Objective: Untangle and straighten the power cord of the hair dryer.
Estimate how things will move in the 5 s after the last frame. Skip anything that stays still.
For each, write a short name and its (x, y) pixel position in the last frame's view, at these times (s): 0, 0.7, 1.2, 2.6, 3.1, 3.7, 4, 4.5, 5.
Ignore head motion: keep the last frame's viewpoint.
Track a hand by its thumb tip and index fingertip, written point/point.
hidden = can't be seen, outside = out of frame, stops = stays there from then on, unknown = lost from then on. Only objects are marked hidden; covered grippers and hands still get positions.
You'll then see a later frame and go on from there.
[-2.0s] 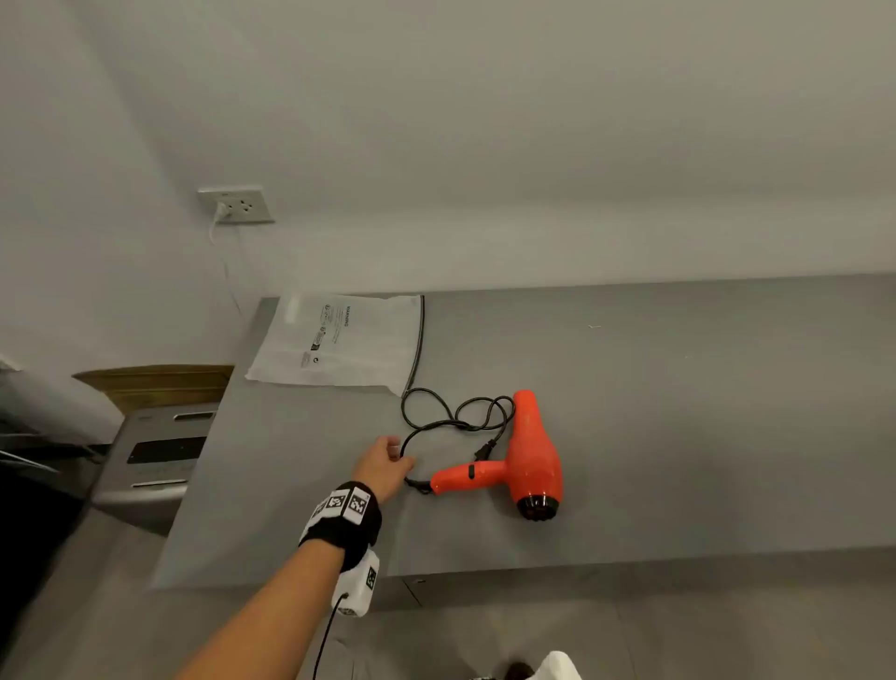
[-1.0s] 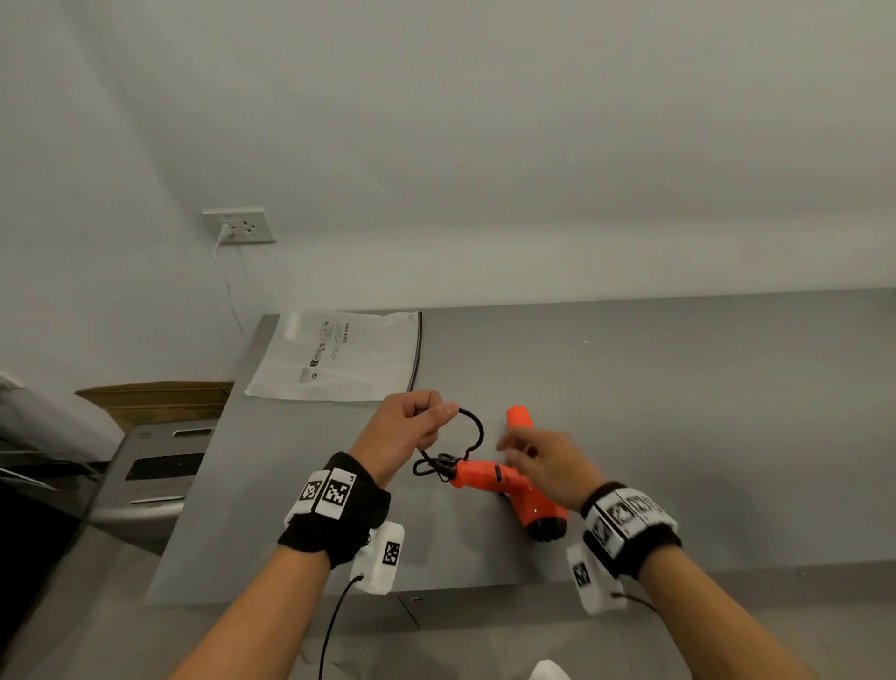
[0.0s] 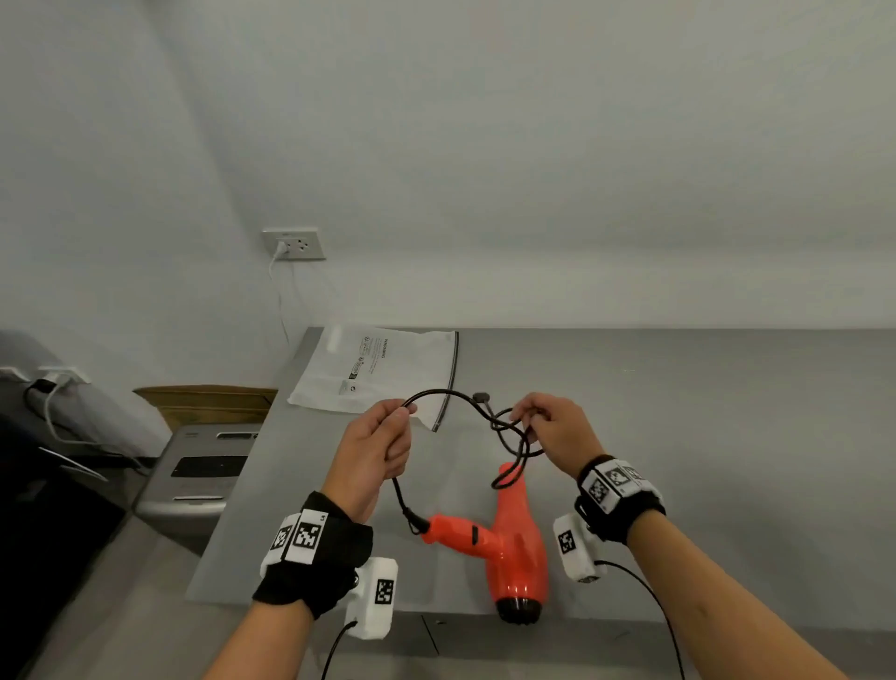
orange hair dryer with black cord: (511, 551) (527, 553) (523, 554) (517, 553) (526, 558) (463, 530) (425, 496) (438, 518) (439, 506)
left hand: (399, 413)/(414, 413) (507, 405)/(519, 421) (459, 409)/(477, 430) (435, 399)/(443, 428) (474, 391)/(493, 392) (440, 362)/(444, 364) (437, 349)/(440, 352) (461, 353)/(473, 366) (476, 376)/(474, 412)
right hand: (540, 424)/(514, 424) (565, 430)/(548, 433) (638, 435)/(626, 382) (653, 354)/(630, 360) (490, 395)/(479, 369) (581, 385)/(625, 416) (607, 408)/(641, 449) (530, 373)/(509, 384) (559, 346)/(551, 382)

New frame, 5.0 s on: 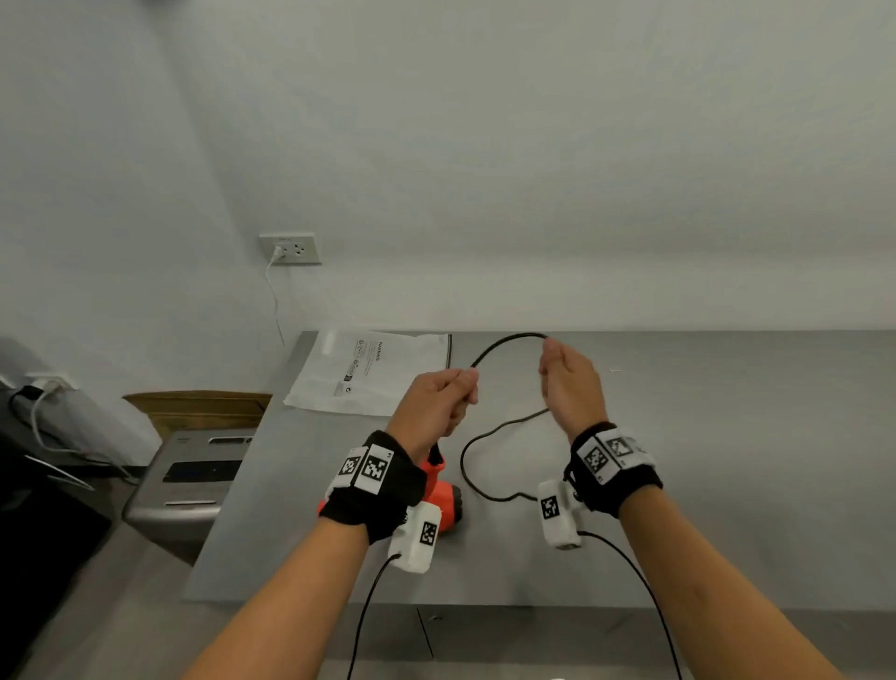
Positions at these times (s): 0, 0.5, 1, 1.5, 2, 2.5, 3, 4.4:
orange hair dryer with black cord: (435, 496) (468, 520) (476, 517) (477, 521) (473, 524) (479, 526) (478, 520) (477, 512)
left hand: (471, 369)/(469, 402) (471, 364)/(490, 359) (511, 376)/(528, 389) (504, 376)/(502, 405) (502, 403)/(509, 373) (504, 383)/(517, 403) (506, 386)/(506, 420) (502, 393)/(502, 417)
right hand: (549, 340)/(542, 375) (485, 471)/(494, 473) (518, 387)/(543, 381) (503, 396)/(522, 402) (491, 472)/(493, 472) (528, 397)/(500, 372) (508, 389)/(511, 401) (513, 401)/(530, 414)

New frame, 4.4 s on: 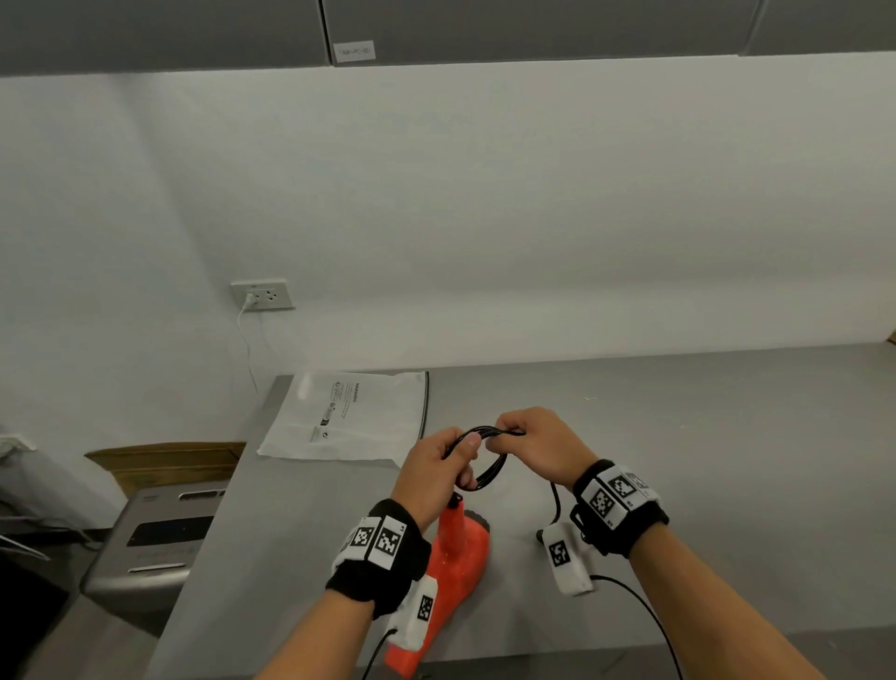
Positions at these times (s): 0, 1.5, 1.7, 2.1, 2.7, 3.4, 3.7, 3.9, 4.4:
left hand: (476, 434)/(477, 459) (451, 423)/(453, 448) (450, 420)/(450, 444) (460, 422)/(463, 448) (445, 416)/(446, 441) (460, 422)/(468, 444) (459, 424)/(473, 444) (446, 420)/(465, 440) (428, 404)/(438, 423)
right hand: (487, 441)/(505, 454) (465, 457)/(462, 450) (462, 497)/(457, 467) (468, 489)/(470, 475) (567, 565)/(564, 568) (486, 445)/(483, 439) (474, 449)/(496, 444) (477, 471)/(479, 445) (489, 570)/(486, 568)

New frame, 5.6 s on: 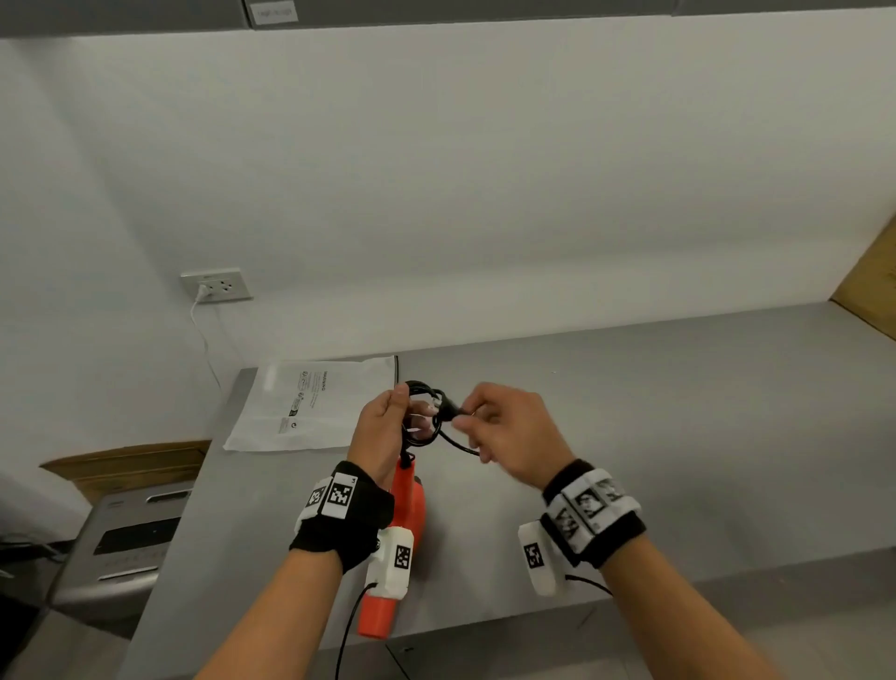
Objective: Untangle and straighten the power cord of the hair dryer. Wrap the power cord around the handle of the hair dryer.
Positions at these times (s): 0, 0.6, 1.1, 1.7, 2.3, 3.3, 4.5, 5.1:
orange hair dryer with black cord: (406, 516) (411, 524) (404, 522) (442, 517) (436, 519) (438, 526) (445, 526) (438, 529)
left hand: (401, 385)/(423, 404) (424, 398)/(437, 419) (407, 406)/(426, 414) (326, 406)/(326, 393) (450, 402)/(438, 403) (387, 370)/(390, 352) (457, 517)/(448, 475) unknown
right hand: (461, 416)/(471, 419) (427, 419)/(446, 381) (444, 418)/(441, 415) (472, 398)/(479, 398) (463, 387)/(456, 383) (465, 400)/(455, 383) (554, 498)/(557, 482) unknown

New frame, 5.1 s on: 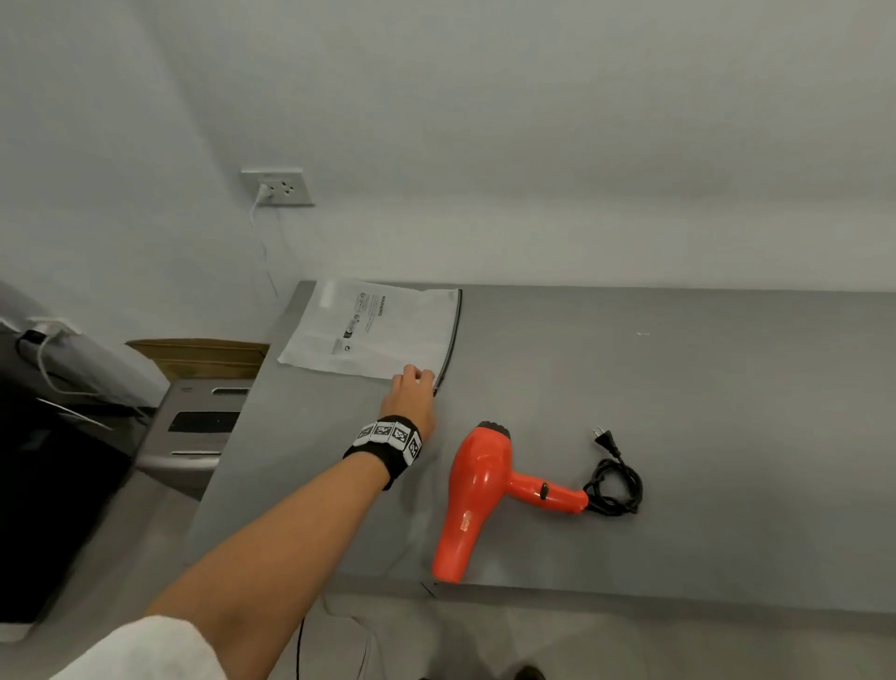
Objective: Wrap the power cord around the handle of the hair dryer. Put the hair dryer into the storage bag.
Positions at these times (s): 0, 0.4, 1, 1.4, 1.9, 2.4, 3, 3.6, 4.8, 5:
orange hair dryer with black cord: (483, 481) (483, 481) (483, 481) (483, 481) (483, 481) (483, 481) (483, 481) (485, 479) (509, 450) (465, 421)
translucent white zip storage bag: (375, 332) (391, 347) (425, 377) (457, 406) (450, 430) (460, 430) (457, 440) (419, 455) (389, 447) (400, 441)

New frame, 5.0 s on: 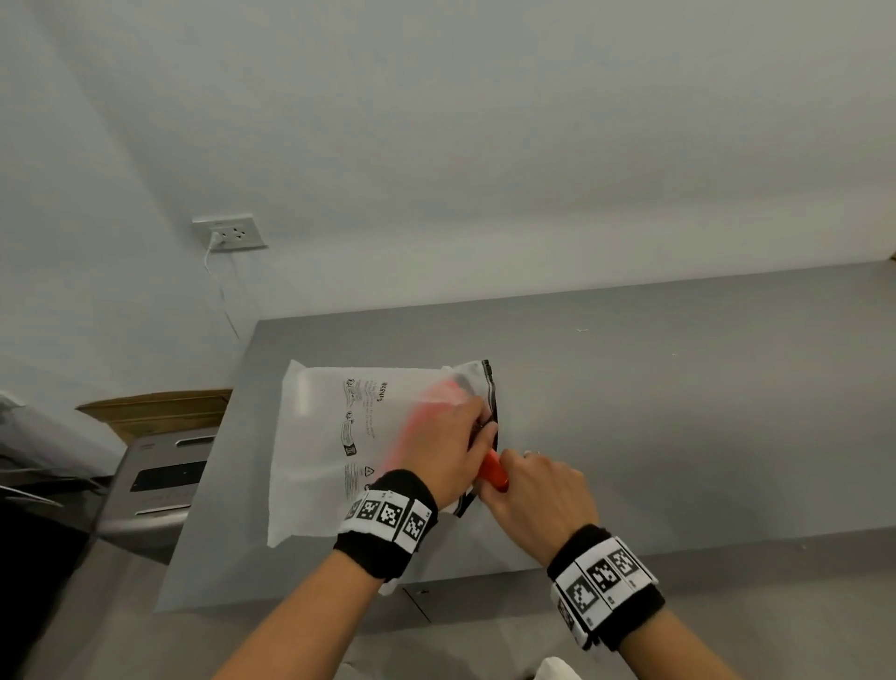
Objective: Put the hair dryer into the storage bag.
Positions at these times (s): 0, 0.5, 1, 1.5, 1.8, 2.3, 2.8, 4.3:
orange hair dryer with black cord: (427, 416) (442, 402) (455, 474) (486, 464) (457, 462) (436, 458) (454, 469) (445, 488)
translucent white zip storage bag: (370, 442) (432, 431) (445, 487) (493, 488) (474, 474) (453, 433) (460, 437) (437, 470)
left hand: (494, 424)/(487, 434) (527, 423)/(507, 407) (464, 364)/(454, 354) (478, 345)/(473, 339) (425, 354)/(426, 364) (363, 366)/(367, 372) (360, 395)/(363, 390) (368, 402)/(376, 405)
right hand: (477, 471)/(509, 485) (501, 465)/(511, 473) (514, 473)/(506, 475) (497, 445)/(500, 443) (466, 463)/(462, 448) (524, 397)/(533, 399) (563, 371)/(557, 364) (421, 466)/(425, 426)

